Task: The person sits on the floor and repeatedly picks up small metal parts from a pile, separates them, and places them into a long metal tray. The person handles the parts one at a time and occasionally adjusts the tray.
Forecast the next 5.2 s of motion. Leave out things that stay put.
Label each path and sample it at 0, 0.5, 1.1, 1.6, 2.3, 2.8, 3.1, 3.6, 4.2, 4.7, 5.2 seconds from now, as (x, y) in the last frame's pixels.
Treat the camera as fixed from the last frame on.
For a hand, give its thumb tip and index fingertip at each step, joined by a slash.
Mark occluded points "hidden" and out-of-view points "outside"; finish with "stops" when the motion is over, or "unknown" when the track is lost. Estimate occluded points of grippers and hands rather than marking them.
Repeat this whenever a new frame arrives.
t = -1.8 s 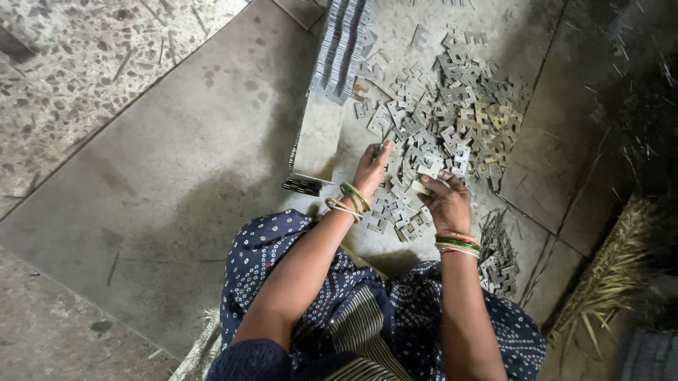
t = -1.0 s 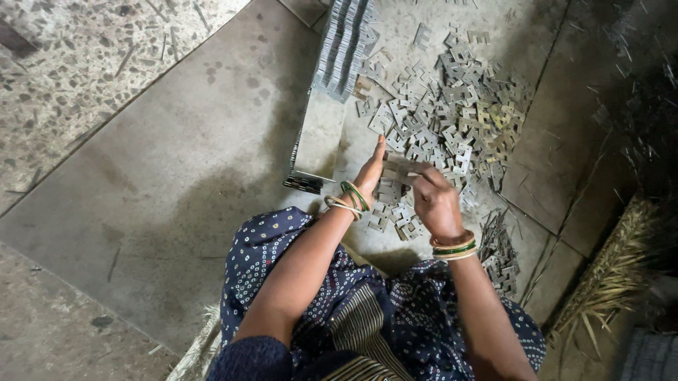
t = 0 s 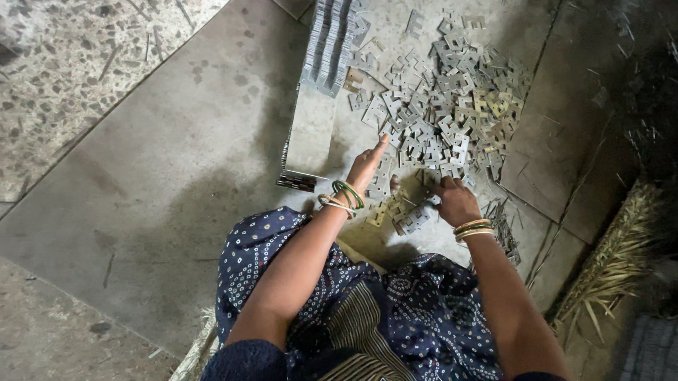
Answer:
stack of E-shaped metal plates: (380, 178) (363, 179) (336, 176) (348, 175) (333, 181) (329, 185) (332, 184) (315, 187) (308, 201) (296, 194) (289, 190)
E-shaped metal plate: (430, 186) (410, 178) hidden hidden hidden hidden hidden hidden hidden hidden hidden
brownish E-shaped metal plate: hidden hidden hidden (367, 227) (367, 227) (386, 224) hidden hidden hidden hidden hidden
E-shaped metal plate: hidden hidden hidden hidden hidden (319, 230) (319, 230) (319, 230) (316, 237) (310, 207) hidden
left hand: (383, 139)/(380, 162) (375, 148)/(370, 156) (350, 169)/(348, 155) (362, 167)/(367, 156) (344, 161)/(353, 156) (343, 170)/(355, 164) (343, 163)/(355, 162) (328, 169)/(341, 164) (318, 178)/(326, 175) (298, 169)/(314, 163) (295, 171)/(307, 162)
right hand: (434, 206)/(429, 189) (414, 178)/(421, 176) (384, 226)/(381, 218) (369, 197)/(373, 191) (368, 187)/(370, 180) (389, 229)/(386, 225) (373, 205)/(374, 190) (397, 248)/(395, 245) (313, 232)/(332, 233) (332, 196)/(339, 192) (307, 217)/(325, 226)

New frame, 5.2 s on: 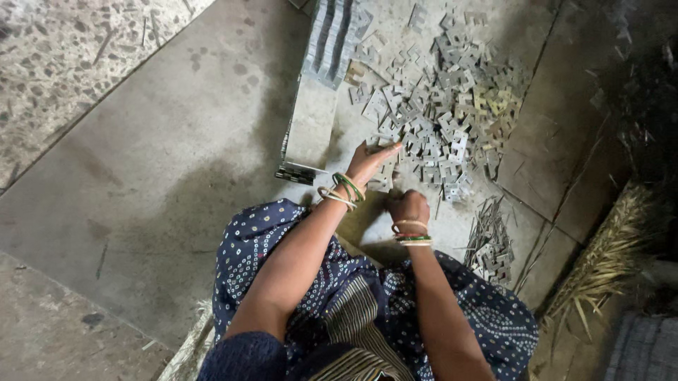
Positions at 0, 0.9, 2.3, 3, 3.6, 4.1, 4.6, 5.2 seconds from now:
stack of E-shaped metal plates: (385, 163) (385, 157) (301, 144) (289, 155) (284, 121) (263, 145) stops
left hand: (397, 145)/(401, 139) (396, 157)/(393, 145) (270, 115)/(299, 124) (253, 140)/(275, 130) (237, 109)/(251, 95) (227, 139)/(220, 118) (313, 203)/(314, 192) (327, 203)/(324, 191)
right hand: (387, 192)/(401, 201) (403, 164)/(407, 161) (301, 176)/(313, 135) (275, 188)/(294, 146) (262, 148)/(294, 112) (250, 178)/(280, 145) (379, 185)/(388, 186) (426, 195)/(430, 191)

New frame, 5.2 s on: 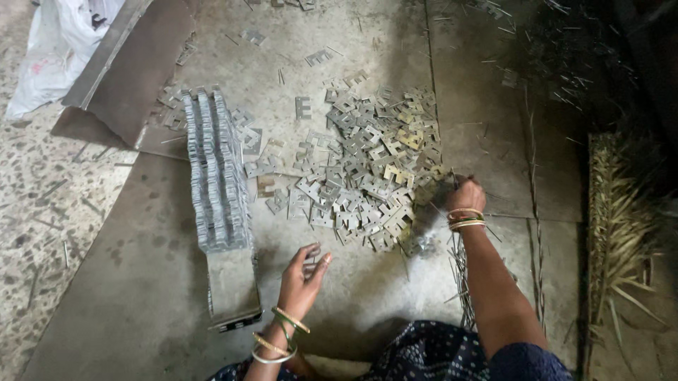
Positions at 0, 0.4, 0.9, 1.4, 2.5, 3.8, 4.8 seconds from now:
stack of E-shaped metal plates: hidden hidden hidden hidden hidden (363, 240) (347, 223)
left hand: (329, 260)/(319, 246) (346, 259)/(339, 247) (357, 257)/(350, 247) (354, 254)/(347, 245) (377, 257)/(364, 250) (366, 225)/(367, 226) (356, 209)/(350, 210)
right hand: (456, 187)/(457, 180) (454, 168)/(456, 164) (410, 218)/(408, 204) (453, 186)/(457, 184) (407, 160)/(398, 152) (411, 220)/(407, 211) (376, 193)/(376, 188)

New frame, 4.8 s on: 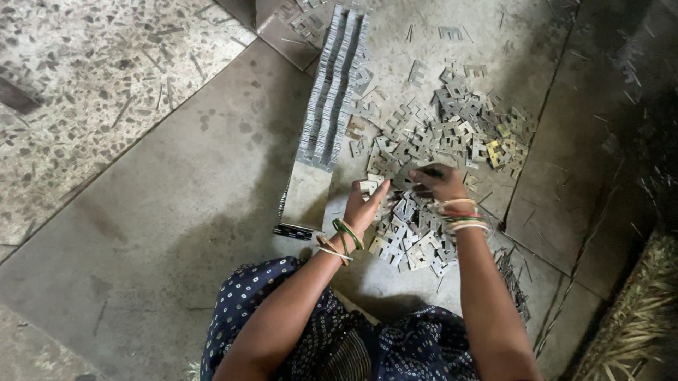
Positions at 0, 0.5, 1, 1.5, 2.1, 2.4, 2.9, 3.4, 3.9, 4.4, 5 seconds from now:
dark E-shaped metal plate: hidden hidden hidden hidden hidden (432, 167) (396, 194) (399, 191) hidden hidden hidden
left hand: (388, 181)/(381, 180) (386, 184)/(383, 170) (371, 169)/(372, 161) (373, 168)/(372, 168) (382, 177)/(375, 170) (386, 184)/(378, 167) (391, 178)/(395, 177) (390, 169)/(397, 170) (373, 166)/(389, 167) (374, 163)/(385, 166) (387, 174)/(387, 178)
right hand: (414, 176)/(415, 171) (419, 176)/(419, 166) (416, 184)/(417, 178) (429, 165)/(431, 158) (441, 162)/(446, 167) (440, 163)/(437, 160) (412, 210)/(409, 208) (410, 211)/(409, 206) (415, 200)/(416, 191) (406, 233)/(408, 225) (394, 234)/(396, 228)

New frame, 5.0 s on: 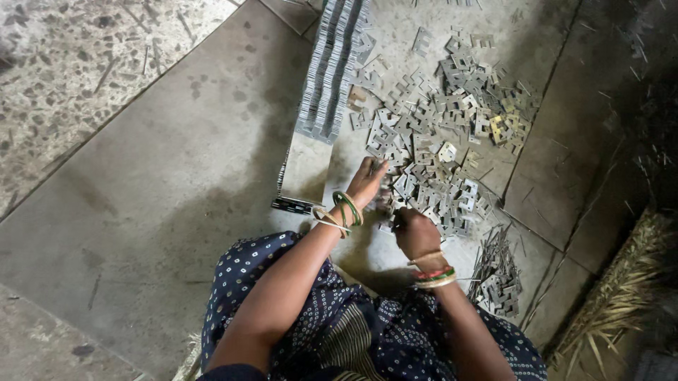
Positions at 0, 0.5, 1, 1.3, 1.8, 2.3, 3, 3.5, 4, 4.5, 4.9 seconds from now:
left hand: (389, 160)/(388, 164) (391, 156)/(392, 165) (390, 160)/(391, 162) (387, 158)/(389, 161) (393, 161)/(389, 157) (389, 163)/(380, 152) (384, 159)/(391, 156) (375, 157)/(386, 160) (372, 155)/(382, 155) (391, 175)/(390, 160) (377, 157)/(384, 152)
right hand: (394, 225)/(396, 218) (439, 170)/(446, 162) (441, 167)/(447, 165) (424, 172)/(436, 159) (430, 156)/(437, 155) (414, 147)/(427, 144) (439, 168)/(443, 160) (428, 177)/(420, 162) (439, 169)/(444, 159) (446, 178)/(444, 174) (431, 183)/(438, 173)

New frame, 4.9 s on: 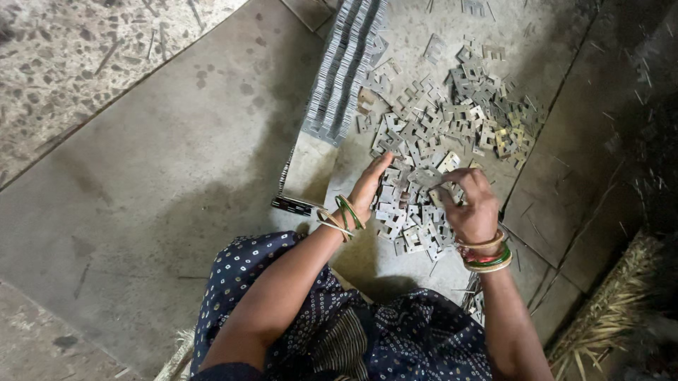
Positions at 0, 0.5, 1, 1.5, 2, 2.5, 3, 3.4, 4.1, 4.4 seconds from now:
stack of E-shaped metal plates: (388, 195) (388, 195) (385, 207) (383, 228) (381, 217) (385, 217) (386, 211) (387, 211) (386, 218) (384, 222)
E-shaped metal plate: hidden (445, 192) (421, 199) hidden hidden hidden hidden hidden hidden hidden
left hand: (387, 157)/(393, 153) (383, 159)/(394, 168) (382, 172)/(394, 174) (364, 189)/(389, 191) (379, 180)/(380, 179) (379, 182)/(389, 183) (391, 207)/(383, 182) (399, 211)/(390, 184) (384, 185)/(398, 196) (380, 184)/(403, 202)
right hand: (441, 189)/(449, 179) (455, 199)/(444, 181) (426, 213)/(431, 207) (432, 223)/(430, 204) (430, 220)/(436, 215) (437, 219)/(442, 200) (426, 231)/(429, 225) (418, 229)/(420, 222) (426, 225)/(428, 224) (419, 221)/(416, 226)

